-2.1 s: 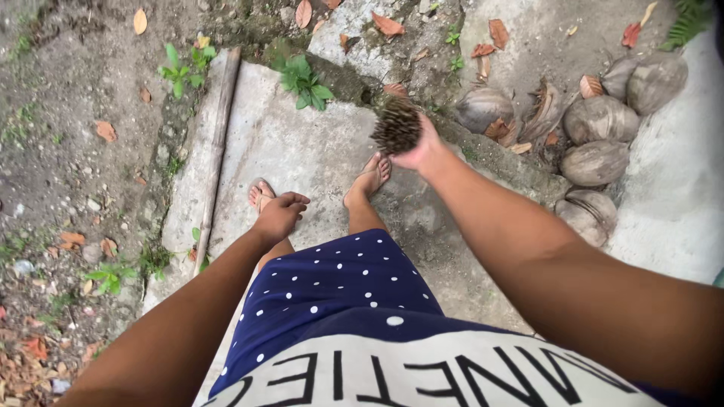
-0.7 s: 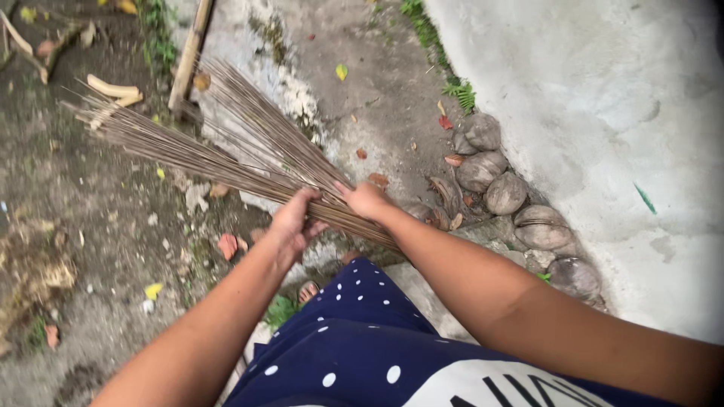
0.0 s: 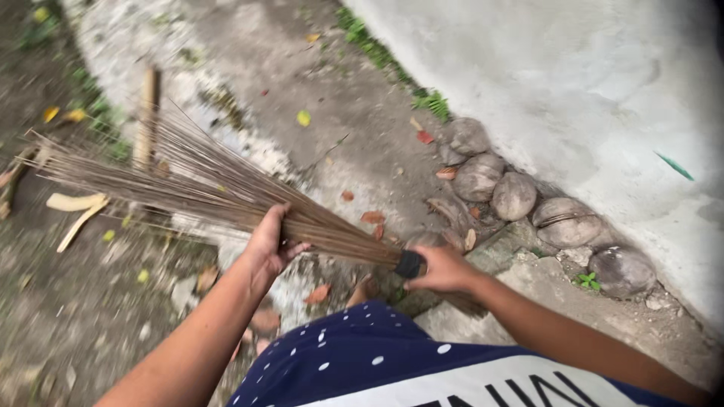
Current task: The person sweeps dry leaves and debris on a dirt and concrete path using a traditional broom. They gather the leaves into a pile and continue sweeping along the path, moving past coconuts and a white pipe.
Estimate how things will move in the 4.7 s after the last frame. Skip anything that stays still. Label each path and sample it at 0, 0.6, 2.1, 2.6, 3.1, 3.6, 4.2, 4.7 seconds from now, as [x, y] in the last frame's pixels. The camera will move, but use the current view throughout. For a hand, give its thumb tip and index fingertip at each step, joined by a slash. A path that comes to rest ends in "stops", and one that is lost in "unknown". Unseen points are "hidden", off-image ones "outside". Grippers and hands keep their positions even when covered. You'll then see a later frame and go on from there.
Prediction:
stick broom with black band: [311, 230] [451, 234] [445, 190] [454, 193] [487, 214] [456, 199] [450, 203] [463, 227]
flat coconut husk piece: [450, 215] [450, 215] [450, 215] [450, 215] [450, 215] [446, 202] [439, 182] [402, 171]
left hand: [287, 206]/[297, 212] [330, 206]/[332, 214] [323, 188]/[325, 194] [371, 206]/[371, 213] [362, 208]/[362, 212] [369, 219]/[365, 225] [353, 212]/[350, 218] [357, 219]/[353, 226]
right hand: [411, 294]/[409, 256] [432, 241]/[429, 250] [445, 201]/[439, 209] [444, 197]/[440, 206] [495, 230]/[486, 243] [449, 210]/[452, 216] [436, 210]/[440, 219] [451, 235]/[451, 240]

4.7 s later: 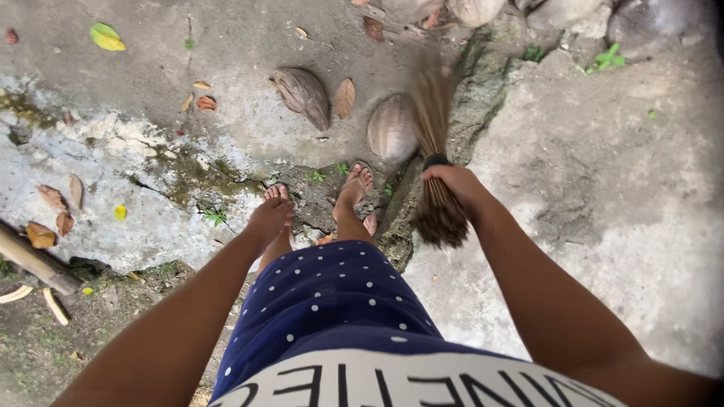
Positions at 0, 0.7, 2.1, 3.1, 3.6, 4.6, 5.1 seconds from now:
stick broom with black band: [436, 147] [364, 119] [298, 50] [345, 29] outside outside outside
flat coconut husk piece: [302, 95] [302, 95] [293, 18] [360, 26] stops
left hand: [292, 206]/[294, 210] [282, 206]/[285, 210] [254, 176]/[259, 178] [209, 109]/[215, 115] [157, 124]/[167, 133] [173, 79]/[184, 88] [207, 40]/[219, 51]
right hand: [424, 173]/[426, 176] [357, 115]/[358, 127] [284, 85]/[285, 91] [303, 20]/[295, 39] outside/[203, 0] outside outside

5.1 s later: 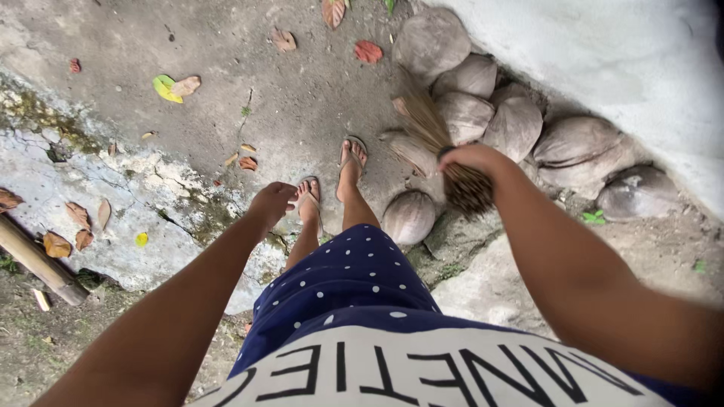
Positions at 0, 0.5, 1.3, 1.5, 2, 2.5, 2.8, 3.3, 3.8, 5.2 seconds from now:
stick broom with black band: [441, 147] [402, 151] [418, 153] [348, 149] [319, 106] [343, 14] [234, 87] [195, 21] outside outside
left hand: [292, 191]/[296, 191] [418, 185]/[425, 205] [367, 187]/[380, 204] [303, 191]/[314, 196] [265, 211]/[278, 208] [222, 176]/[236, 176] [165, 161]/[180, 158] [162, 166]/[177, 166] [146, 147]/[164, 146] outside/[25, 16]
right hand: [433, 172]/[442, 174] [422, 170]/[414, 182] [401, 185]/[406, 184] [350, 163]/[355, 173] [314, 123]/[321, 137] [343, 41]/[344, 69] [248, 95]/[263, 111] [192, 50]/[210, 68] outside outside

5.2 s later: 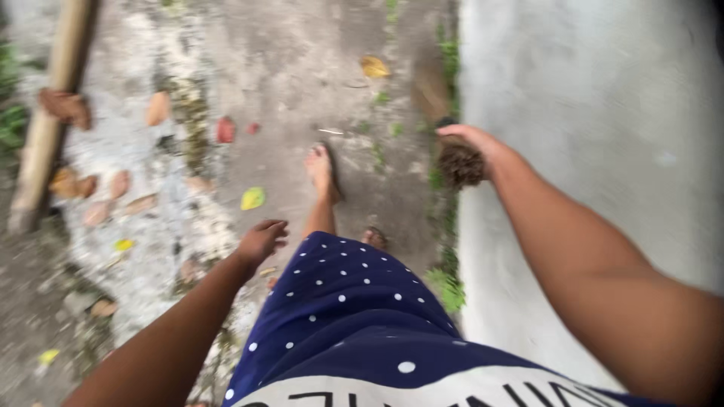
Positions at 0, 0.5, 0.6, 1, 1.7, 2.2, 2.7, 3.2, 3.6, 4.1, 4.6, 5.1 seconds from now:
stick broom with black band: [443, 119] [339, 109] [386, 70] [261, 115] [267, 49] outside outside [102, 8] outside outside [68, 48] outside
golden yellow leaf: [374, 67] outside [192, 47] stops
left hand: [283, 225]/[289, 224] [239, 181]/[245, 181] [240, 171]/[247, 172] [231, 160]/[228, 159] [243, 115]/[246, 126] [162, 1]/outside outside outside outside/[16, 44] outside/[20, 55] [18, 27]/[47, 25] outside
right hand: [434, 135]/[434, 160] [373, 130]/[370, 139] [402, 95]/[399, 117] [275, 123]/[287, 130] [282, 52]/[286, 62] outside outside outside outside outside outside outside

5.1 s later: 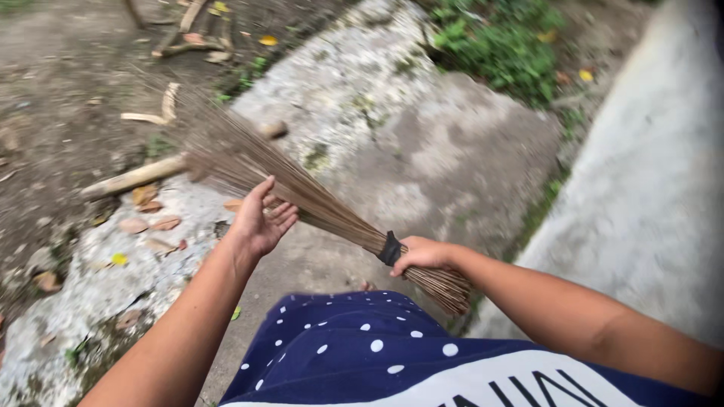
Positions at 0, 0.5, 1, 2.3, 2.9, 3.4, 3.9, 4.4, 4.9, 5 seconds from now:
stick broom with black band: [328, 211] [506, 245] [352, 185] [461, 77] [413, 72] [258, 156] [276, 164] [245, 135] [93, 181] [110, 182]
left hand: [271, 183]/[280, 193] [318, 224]/[326, 231] [304, 202]/[307, 210] [348, 138]/[354, 143] [336, 153]/[343, 156] [287, 225]/[295, 225] [271, 259]/[279, 256] [240, 274]/[245, 269] [221, 262]/[225, 258] [212, 259]/[215, 256]
right hand: [392, 273]/[391, 265] [503, 248]/[498, 259] [364, 188]/[361, 196] [448, 76]/[444, 81] [412, 79]/[412, 93] [272, 156]/[275, 164] [270, 153]/[264, 157] [254, 126]/[257, 140] [121, 169]/[129, 181] [99, 176]/[114, 186]

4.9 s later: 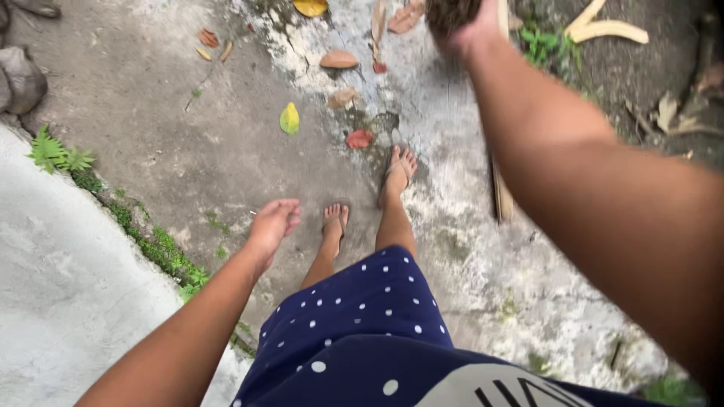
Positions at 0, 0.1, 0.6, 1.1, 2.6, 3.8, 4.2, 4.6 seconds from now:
stick broom with black band: [452, 14] [442, 44] [395, 182] outside outside [187, 100] outside outside
yellow-green leaf: [290, 119] [290, 119] [290, 119] [290, 119] outside outside stops
golden yellow leaf: [310, 6] [310, 6] [310, 6] [310, 6] outside outside outside hidden
left hand: [289, 201]/[298, 199] [291, 194]/[299, 190] [364, 152]/[371, 149] [339, 205]/[346, 204] [216, 212]/[223, 208] [148, 107]/[171, 120] [155, 88]/[169, 99] [182, 53]/[197, 61]
right hand: [462, 58]/[441, 66] [452, 33]/[434, 48] [404, 173]/[401, 183] outside outside [192, 109]/[205, 123] outside outside

